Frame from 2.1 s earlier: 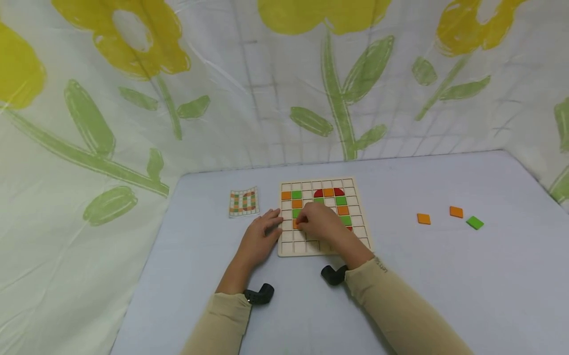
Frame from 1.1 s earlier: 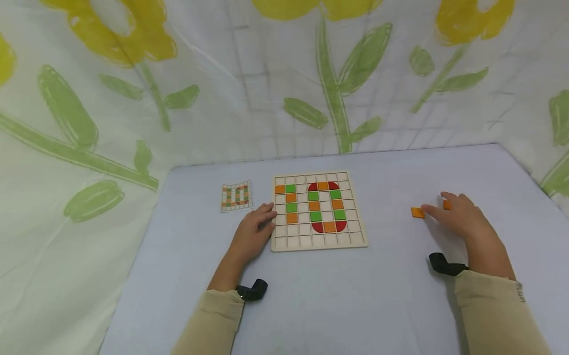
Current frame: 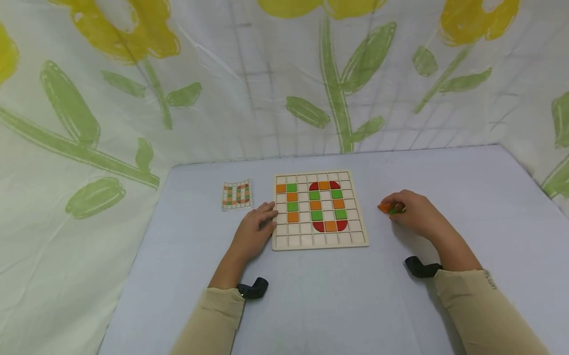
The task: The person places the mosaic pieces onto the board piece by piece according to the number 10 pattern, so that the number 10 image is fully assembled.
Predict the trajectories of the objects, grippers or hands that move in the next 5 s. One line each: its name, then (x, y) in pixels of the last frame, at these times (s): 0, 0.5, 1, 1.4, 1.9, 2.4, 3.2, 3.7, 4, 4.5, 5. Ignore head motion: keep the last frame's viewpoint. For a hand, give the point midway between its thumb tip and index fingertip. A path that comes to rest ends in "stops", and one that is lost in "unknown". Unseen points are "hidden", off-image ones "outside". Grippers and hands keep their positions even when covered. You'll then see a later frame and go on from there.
green square tile: (397, 209) (394, 209) (346, 204) (299, 224) (294, 229) stops
orange square tile: (385, 207) (384, 207) (384, 207) (384, 207) (384, 207) (384, 207) (384, 206) (379, 201) (370, 198) (322, 215) (306, 226)
right hand: (384, 212) (388, 211) (345, 206) (297, 222) (289, 226) (298, 228) (379, 205) (373, 202) (362, 202) (317, 218) (303, 228)

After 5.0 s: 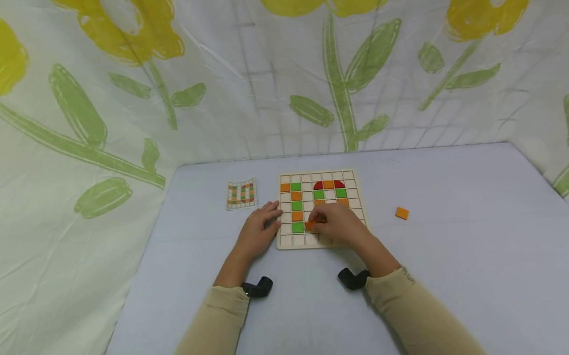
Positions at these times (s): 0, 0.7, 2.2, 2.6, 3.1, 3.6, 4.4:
orange square tile: (402, 213) (402, 213) hidden (401, 213) (394, 211) (385, 209) (308, 219)
right hand: (307, 227) (307, 226) (374, 207) (395, 214) (390, 214) (380, 210) (306, 220)

